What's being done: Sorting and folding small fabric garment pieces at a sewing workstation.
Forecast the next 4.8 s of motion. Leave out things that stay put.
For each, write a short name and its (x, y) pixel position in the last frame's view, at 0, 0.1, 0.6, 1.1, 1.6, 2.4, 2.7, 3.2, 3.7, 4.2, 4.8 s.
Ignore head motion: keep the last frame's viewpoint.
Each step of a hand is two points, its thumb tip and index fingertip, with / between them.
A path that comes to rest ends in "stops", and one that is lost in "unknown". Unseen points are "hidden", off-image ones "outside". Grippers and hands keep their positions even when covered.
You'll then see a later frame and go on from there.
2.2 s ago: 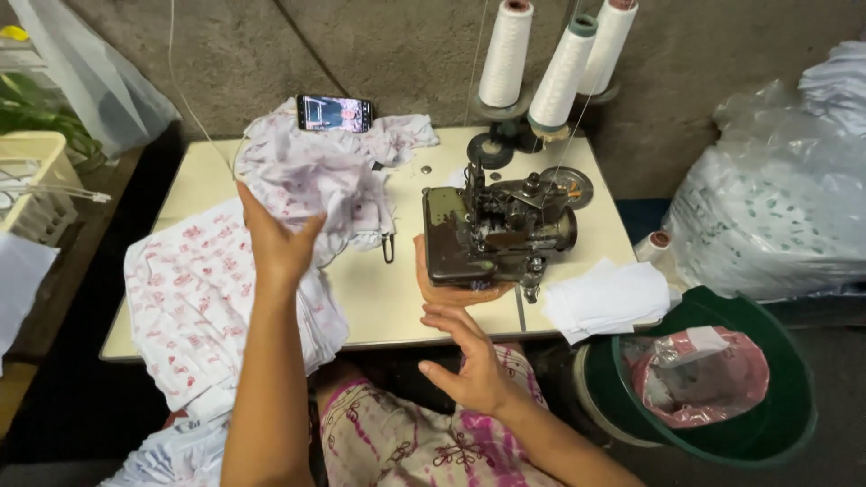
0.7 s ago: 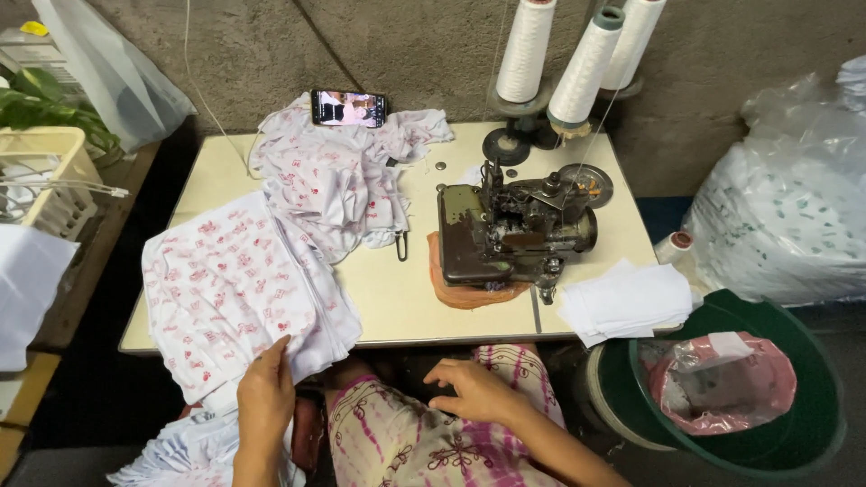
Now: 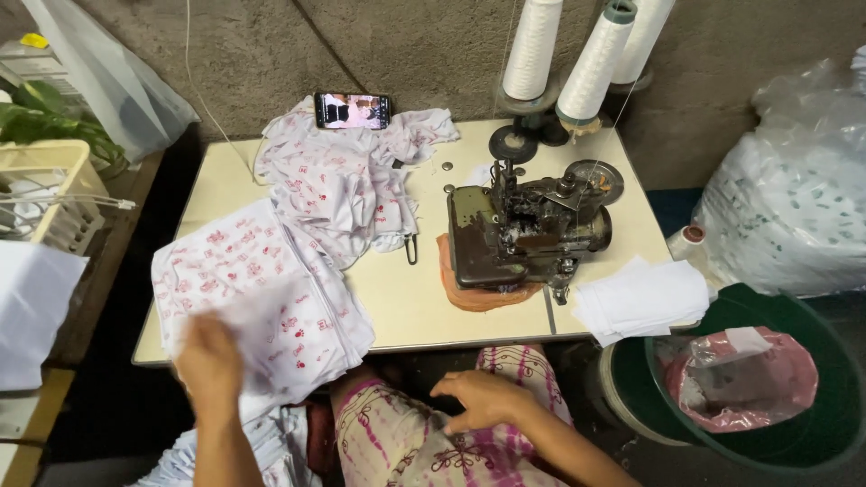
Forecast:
pink-printed white fabric piece: (244, 308) (223, 275) (438, 420) (455, 360) (437, 311) (403, 322) stops
white fabric strip: hidden hidden hidden (644, 302) (644, 302) (644, 302) (644, 302) (638, 277) (636, 276) (639, 289) (656, 298)
left hand: (217, 320)/(233, 325) (187, 303)/(201, 307) (460, 398)/(448, 376) (368, 334)/(372, 318) (489, 231)/(482, 224) (521, 295)/(508, 266) (524, 297)/(509, 263) (584, 314)/(594, 304) (610, 295)/(608, 289) (615, 303)/(622, 298) (611, 346)/(611, 309)
right hand: (448, 433)/(431, 395) (453, 448)/(428, 402) (455, 389)/(461, 398) (526, 352)/(520, 347) (523, 336)/(492, 310) (490, 347)/(481, 336) (532, 331)/(529, 322) (611, 303)/(613, 305) (626, 313)/(628, 312) (645, 302)/(646, 301) (710, 296)/(719, 282)

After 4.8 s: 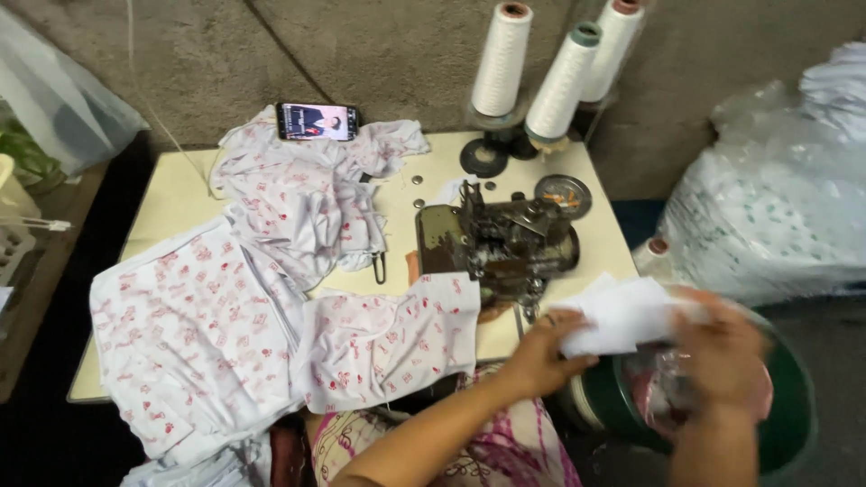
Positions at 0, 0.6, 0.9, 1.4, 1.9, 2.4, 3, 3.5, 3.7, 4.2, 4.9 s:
white fabric strip: (633, 315) (512, 369) (470, 344) (472, 383) (452, 342) (454, 350) (454, 346) (458, 344) (476, 339) (469, 348) (470, 354)
left hand: (591, 362)/(590, 324) (521, 354)/(525, 340) (439, 297)/(442, 292) (494, 394)/(475, 340) (447, 301)/(440, 300) (412, 283)/(407, 286) (419, 281)/(420, 271) (441, 268)/(436, 265) (463, 265)/(463, 252) (459, 276)/(457, 261) (462, 278)/(458, 271)
right hand: (684, 310)/(692, 296) (534, 354)/(514, 262) (503, 367)/(497, 350) (480, 362)/(462, 360) (465, 361)/(462, 331) (490, 380)/(476, 367) (478, 408)/(480, 413) (485, 401)/(486, 402) (487, 397)/(490, 404) (470, 407)/(469, 386) (467, 417)/(469, 400)

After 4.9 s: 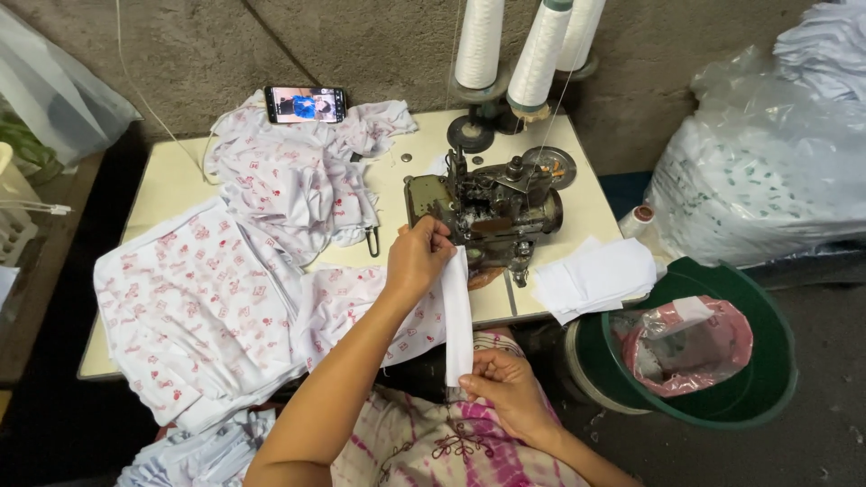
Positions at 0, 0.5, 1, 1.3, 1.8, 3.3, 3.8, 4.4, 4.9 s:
pink-printed white fabric piece: (368, 308) (370, 308) (370, 300) (361, 302) (367, 285) (369, 257) (364, 266) (350, 283) (373, 300)
white fabric strip: (457, 314) (466, 319) (457, 299) (458, 294) (454, 265) (438, 215) (430, 208) hidden hidden
left hand: (449, 247)/(445, 240) (485, 285)/(467, 247) (445, 288)/(463, 265) (464, 293)/(466, 273) (461, 281)/(466, 267) (462, 261)/(464, 259) (456, 257)/(459, 250) (428, 253)/(427, 255) (484, 254)/(488, 247)
right hand: (459, 381)/(460, 365) (464, 364)/(467, 366) (463, 338)/(458, 326) (474, 274)/(459, 269) (475, 272)/(463, 266) (475, 273)/(461, 271) (471, 332)/(473, 294) (431, 332)/(431, 315) (417, 341)/(416, 332)

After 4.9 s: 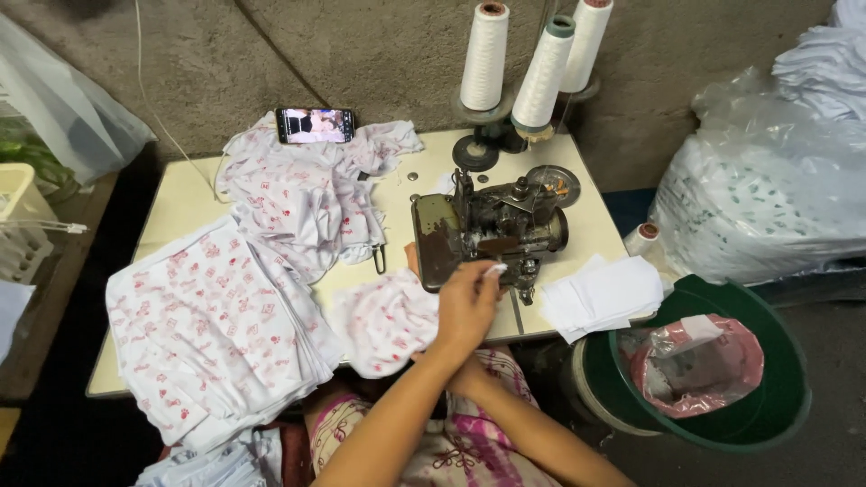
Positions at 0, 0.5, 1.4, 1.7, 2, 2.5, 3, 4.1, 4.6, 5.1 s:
pink-printed white fabric piece: (390, 322) (366, 346) (377, 344) (383, 320) (415, 333) (408, 344) (406, 331) (426, 334) stops
left hand: (492, 272)/(495, 264) (311, 324)/(277, 300) (338, 225)/(339, 239) (357, 224)/(354, 238) (426, 247)/(418, 251) (476, 295)/(464, 274) (495, 294)/(476, 259) (589, 291)/(578, 297) (576, 302)/(576, 293) (566, 303)/(566, 295)
right hand: (424, 359)/(423, 349) (473, 332)/(464, 330) (462, 345)/(464, 341) (469, 349)/(470, 357) (476, 367)/(445, 351) (447, 378)/(449, 385) (487, 358)/(485, 354) (605, 286)/(596, 288) (586, 308)/(586, 302) (608, 295)/(605, 291)

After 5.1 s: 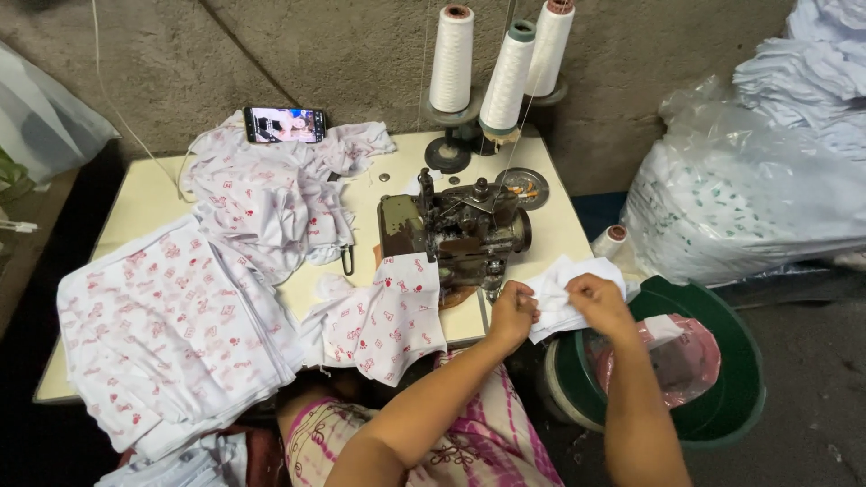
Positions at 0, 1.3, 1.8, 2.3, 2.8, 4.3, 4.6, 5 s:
white fabric strip: (566, 289) (477, 295) (409, 304) (406, 316) (415, 307) (429, 317) (437, 314) (431, 324)
left hand: (532, 303)/(532, 295) (474, 349)/(470, 289) (437, 282)/(435, 282) (387, 271)/(386, 280) (416, 292)/(408, 308) (400, 256)/(399, 250) (420, 248)/(422, 236) (419, 262)/(414, 248)
right hand: (572, 295)/(569, 291) (513, 251)/(502, 247) (441, 332)/(447, 247) (450, 341)/(434, 322) (418, 333)/(411, 287) (462, 374)/(459, 367) (462, 373)/(461, 381) (443, 384)/(449, 361)

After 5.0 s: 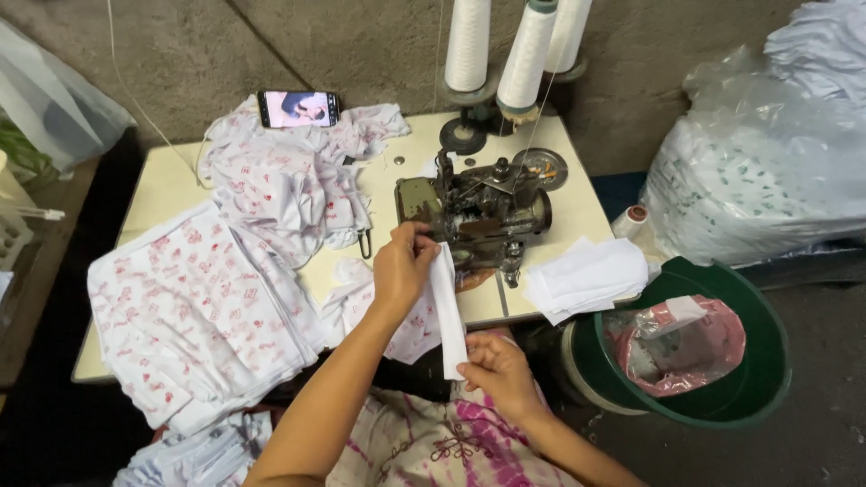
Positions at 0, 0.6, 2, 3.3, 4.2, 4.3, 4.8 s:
pink-printed white fabric piece: (403, 322) (403, 322) (350, 298) (359, 269) stops
white fabric strip: (448, 308) (452, 312) (451, 298) (440, 258) (442, 238) (441, 235) (433, 223)
left hand: (434, 246)/(429, 232) (451, 253)/(440, 251) (455, 294)/(457, 270) (454, 270)/(458, 257) (450, 280)/(457, 270) (451, 276)/(456, 267) (452, 265)/(455, 259)
right hand: (459, 367)/(464, 344) (456, 366)/(457, 358) (466, 282)/(453, 277) stops

